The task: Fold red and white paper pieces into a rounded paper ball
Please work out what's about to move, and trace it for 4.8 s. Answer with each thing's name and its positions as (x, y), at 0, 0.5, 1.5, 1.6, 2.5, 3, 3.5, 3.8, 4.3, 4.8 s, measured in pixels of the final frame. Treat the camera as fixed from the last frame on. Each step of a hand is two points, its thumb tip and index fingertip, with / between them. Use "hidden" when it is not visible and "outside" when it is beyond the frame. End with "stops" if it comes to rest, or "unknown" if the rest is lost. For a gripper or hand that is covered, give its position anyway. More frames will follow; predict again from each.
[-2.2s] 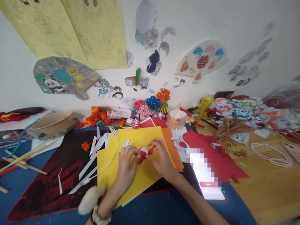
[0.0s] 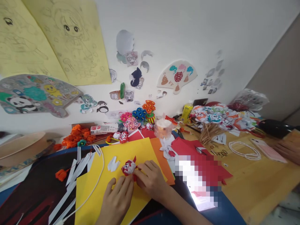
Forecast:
red and white paper ball: (129, 167) (129, 171) (131, 165) (133, 166) (140, 165) (141, 168) (141, 167) (138, 164) (130, 168) (131, 170)
left hand: (128, 187)/(134, 182) (129, 189)/(136, 184) (128, 172)/(133, 172) (127, 172)/(132, 173) (136, 157)/(134, 165) (136, 159)/(134, 165) (140, 167)/(141, 167) (134, 167)/(136, 169) (129, 180)/(135, 178) (130, 182)/(134, 184)
right hand: (136, 174)/(133, 174) (132, 181)/(138, 186) (141, 168)/(136, 172) (141, 168)/(136, 172) (136, 172)/(136, 159) (137, 176)/(140, 154) (135, 176)/(137, 159) (138, 168)/(138, 157) (139, 175)/(133, 176) (140, 176)/(138, 183)

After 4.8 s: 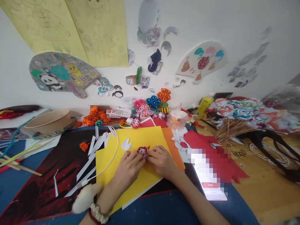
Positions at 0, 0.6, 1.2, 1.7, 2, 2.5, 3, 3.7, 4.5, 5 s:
red and white paper ball: (142, 151) (145, 154) (149, 157) (151, 159) (149, 159) (150, 161) (150, 157) (143, 142) (138, 143) (140, 149)
left hand: (141, 161)/(145, 163) (145, 157)/(145, 160) (144, 153)/(143, 161) (143, 153)/(140, 149) (151, 162)/(150, 157) (151, 164)/(151, 162) (148, 159)/(149, 158) (140, 149)/(140, 146) (134, 154)/(137, 154) (138, 158)/(142, 156)
right hand: (150, 158)/(147, 163) (152, 155)/(148, 158) (146, 163)/(144, 142) (144, 168)/(145, 142) (143, 167)/(143, 144) (142, 172)/(141, 149) (142, 168)/(141, 147) (144, 147)/(147, 134) (143, 153)/(148, 143) (146, 154)/(142, 154)

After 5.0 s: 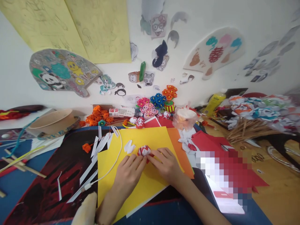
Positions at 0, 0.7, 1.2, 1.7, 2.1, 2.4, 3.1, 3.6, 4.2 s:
red and white paper ball: (144, 152) (146, 155) (146, 155) (147, 154) (148, 158) (148, 160) (150, 162) (151, 168) (151, 166)
left hand: (143, 163)/(147, 159) (145, 171)/(149, 168) (147, 169)/(148, 169) (144, 159)/(147, 161) (142, 154)/(143, 159) (144, 155)/(143, 162) (146, 160)/(146, 166) (147, 160)/(143, 165) (147, 163)/(142, 169)
right hand: (151, 158)/(147, 158) (154, 163)/(154, 169) (155, 164)/(154, 170) (153, 158)/(150, 161) (148, 166)/(150, 144) (149, 164)/(146, 151) (150, 166)/(147, 150) (153, 176)/(147, 161) (153, 175)/(148, 160)

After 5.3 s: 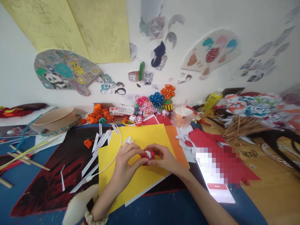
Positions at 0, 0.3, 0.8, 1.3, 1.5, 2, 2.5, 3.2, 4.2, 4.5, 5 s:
red and white paper ball: (148, 156) (148, 154) (144, 160) (144, 153) (147, 151) (146, 149) stops
left hand: (148, 157)/(146, 158) (147, 157)/(145, 157) (147, 156)/(146, 155) (146, 156)/(149, 154) (146, 157)/(151, 155) (143, 155)/(147, 153) (144, 158)/(148, 157) (145, 162)/(149, 159) (142, 160)/(146, 159) (143, 163)/(148, 161) (145, 156)/(146, 156)
right hand: (146, 166)/(145, 151) (145, 163)/(144, 151) (147, 156)/(147, 157) (148, 156)/(149, 160) (149, 155)/(148, 158) (149, 156)/(146, 157) (151, 156)/(148, 159) (152, 157)/(149, 158) (149, 155)/(145, 145) (151, 154)/(144, 145) (147, 156)/(145, 143)

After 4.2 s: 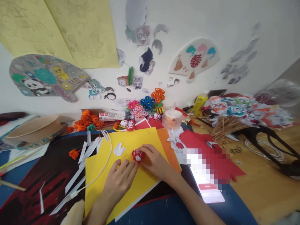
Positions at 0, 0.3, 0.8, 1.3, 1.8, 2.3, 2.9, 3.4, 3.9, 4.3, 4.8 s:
red and white paper ball: (137, 155) (138, 156) (137, 155) (135, 155) (135, 157) (135, 158) (135, 157) (135, 160) (137, 168) (138, 171) (137, 176)
left hand: (133, 168)/(138, 166) (133, 171)/(139, 168) (136, 162)/(137, 163) (136, 165)/(137, 164) (135, 170)/(139, 169) (136, 172)/(138, 173) (134, 169)/(138, 171) (136, 162)/(138, 164) (137, 162)/(137, 166) (138, 163)/(137, 168) (138, 166)/(139, 171)
right hand: (141, 161)/(136, 151) (143, 159)/(135, 152) (139, 162)/(136, 149) (141, 160)/(139, 161) (143, 164)/(145, 171) (144, 168)/(144, 173) (142, 168)/(143, 172) (141, 160)/(139, 163) (138, 160)/(141, 164) (138, 161)/(141, 166) (137, 164)/(141, 169)

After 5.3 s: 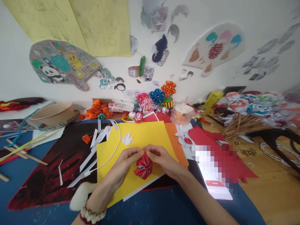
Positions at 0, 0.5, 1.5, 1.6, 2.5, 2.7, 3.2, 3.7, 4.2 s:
red and white paper ball: (144, 166) (145, 156) (148, 152) (145, 148) (148, 151) (148, 149) (150, 149) (147, 151) (145, 152)
left hand: (145, 153)/(145, 157) (142, 150)/(141, 155) (142, 150)/(144, 151) (140, 152)/(143, 152) (148, 161)/(146, 143) (146, 158)/(145, 142) (142, 154)/(141, 145) (145, 156)/(146, 145) (146, 156)/(145, 145)
right hand: (147, 152)/(146, 154) (144, 161)/(140, 151) (146, 161)/(146, 134) (148, 157)/(145, 137) (152, 161)/(144, 141) (154, 157)/(145, 136) (159, 154)/(145, 136) (154, 149)/(142, 141) (153, 154)/(142, 141)

